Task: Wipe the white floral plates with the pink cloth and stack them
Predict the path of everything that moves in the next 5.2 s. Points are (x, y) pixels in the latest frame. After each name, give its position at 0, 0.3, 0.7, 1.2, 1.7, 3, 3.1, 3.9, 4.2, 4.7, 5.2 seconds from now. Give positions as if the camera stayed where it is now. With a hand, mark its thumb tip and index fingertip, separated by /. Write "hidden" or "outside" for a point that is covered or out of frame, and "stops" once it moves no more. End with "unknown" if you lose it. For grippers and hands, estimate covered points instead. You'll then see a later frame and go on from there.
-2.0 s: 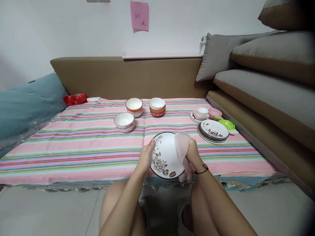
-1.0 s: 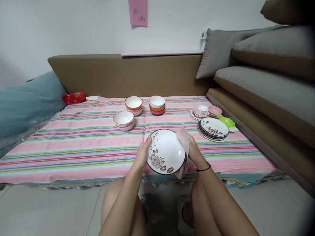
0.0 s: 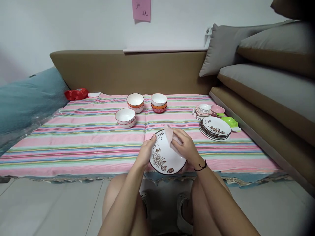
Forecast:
white floral plate: (167, 152) (169, 155) (165, 144) (168, 147) (168, 147) (163, 143) (159, 141) (151, 137) (149, 137) (165, 149) (165, 152)
pink cloth: (171, 137) (175, 144) (175, 138) (180, 145) (179, 144) (166, 135) (163, 132) (156, 129) (153, 129) (169, 138) (173, 141)
left hand: (159, 135)/(163, 138) (161, 137)/(165, 143) (150, 132)/(156, 132) (155, 133)/(160, 136) (156, 132)/(161, 135) (152, 133)/(154, 134) (148, 132)/(150, 132) (138, 132)/(140, 132) (137, 132)/(139, 132) (157, 136)/(158, 139) (157, 135)/(160, 138)
right hand: (173, 138)/(168, 129) (173, 135)/(172, 137) (177, 132)/(174, 126) (176, 134)/(176, 133) (178, 132)/(175, 128) (175, 135)/(173, 133) (175, 135)/(174, 132) (178, 141)/(178, 143) (178, 142)/(178, 140) (163, 149)/(155, 138) (162, 147)/(155, 136)

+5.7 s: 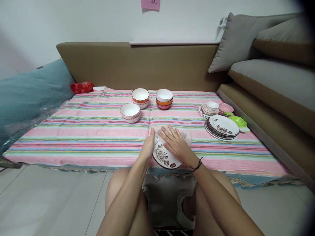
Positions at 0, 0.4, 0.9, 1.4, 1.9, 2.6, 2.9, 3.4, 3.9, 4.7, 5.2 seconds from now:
white floral plate: (169, 149) (177, 153) (168, 143) (171, 153) (166, 145) (169, 158) (168, 146) (167, 151) (168, 161) (163, 137) (167, 159)
pink cloth: (178, 138) (183, 139) (176, 135) (178, 151) (177, 146) (177, 156) (178, 149) (179, 151) (179, 158) (179, 144) (178, 157)
left hand: (154, 128)/(158, 130) (164, 132)/(169, 138) (153, 127)/(159, 130) (164, 131)/(168, 138) (154, 126)/(161, 130) (167, 134)/(169, 139) (157, 127)/(162, 132) (159, 129)/(165, 134) (166, 136)/(168, 140) (146, 124)/(153, 123) (165, 134)/(167, 143)
right hand: (164, 144)/(158, 132) (165, 137)/(163, 127) (166, 141)/(159, 134) (165, 135)/(168, 134) (177, 130)/(173, 128) (169, 136)/(168, 141) (178, 129)/(178, 135) (177, 132)/(176, 136) (170, 137)/(171, 143) (180, 130)/(184, 138) (171, 136)/(175, 143)

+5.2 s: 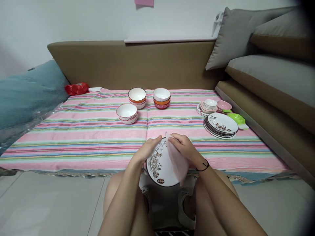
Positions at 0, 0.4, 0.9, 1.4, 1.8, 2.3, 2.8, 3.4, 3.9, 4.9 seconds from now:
white floral plate: (166, 161) (168, 157) (169, 161) (169, 162) (169, 163) (165, 154) (161, 140) (157, 134) (159, 137) (163, 139)
pink cloth: (177, 159) (178, 156) (178, 159) (179, 161) (179, 161) (181, 154) (180, 149) (176, 148) (178, 148) (181, 144)
left hand: (163, 135)/(165, 144) (163, 133)/(165, 144) (167, 138)/(167, 146) (168, 138)/(168, 149) (169, 140)/(168, 150) (159, 131)/(164, 139) (142, 125)/(150, 125) (136, 124)/(145, 125) (139, 126)/(147, 127) (145, 126)/(153, 131)
right hand: (170, 137)/(174, 144) (172, 135)/(170, 137) (170, 139)/(168, 140) (170, 140)/(171, 143) (170, 141)/(174, 144) (176, 134)/(178, 137) (179, 131)/(183, 138) (176, 132)/(176, 134) stops

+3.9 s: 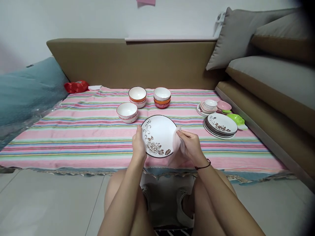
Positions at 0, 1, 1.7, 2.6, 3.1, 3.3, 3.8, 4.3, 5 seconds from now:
white floral plate: (159, 136) (163, 139) (164, 157) (162, 144) (157, 133) (157, 131) (159, 133) (165, 141) (168, 145)
pink cloth: (178, 147) (181, 143) (181, 151) (176, 146) (171, 148) (169, 148) (173, 148) (180, 147) (172, 142)
left hand: (140, 125)/(147, 126) (146, 125)/(153, 130) (153, 129)/(161, 134) (145, 124)/(153, 127) (137, 132)/(141, 132) (136, 133)/(142, 132) (139, 131)/(145, 130) (147, 125)/(156, 128) (151, 127)/(158, 134)
right hand: (177, 132)/(176, 134) (178, 130)/(176, 133) (172, 133)/(167, 133) (175, 129)/(172, 124) (174, 133)/(171, 128) (175, 132)/(176, 126) (177, 129)/(180, 121) (180, 126)/(176, 121) (165, 138)/(156, 136)

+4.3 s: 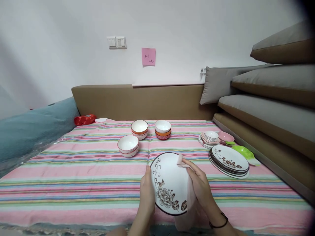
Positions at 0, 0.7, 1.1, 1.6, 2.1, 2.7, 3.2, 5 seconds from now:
white floral plate: (171, 184) (174, 190) (179, 196) (174, 210) (171, 193) (175, 192) (181, 210) (169, 192)
pink cloth: (189, 193) (179, 186) (184, 190) (185, 210) (181, 197) (184, 199) (192, 221) (180, 193)
left hand: (150, 163)/(160, 166) (155, 166)/(162, 174) (159, 166)/(165, 171) (162, 171)/(167, 184) (154, 166)/(161, 170) (158, 166)/(165, 174) (180, 194)/(175, 189) (164, 182)/(161, 176)
right hand: (186, 165)/(181, 158) (171, 180)/(160, 178) (168, 180)/(166, 163) (170, 179)/(176, 181) (179, 174)/(170, 164) (182, 174)/(172, 168) (176, 176)/(184, 184) unknown

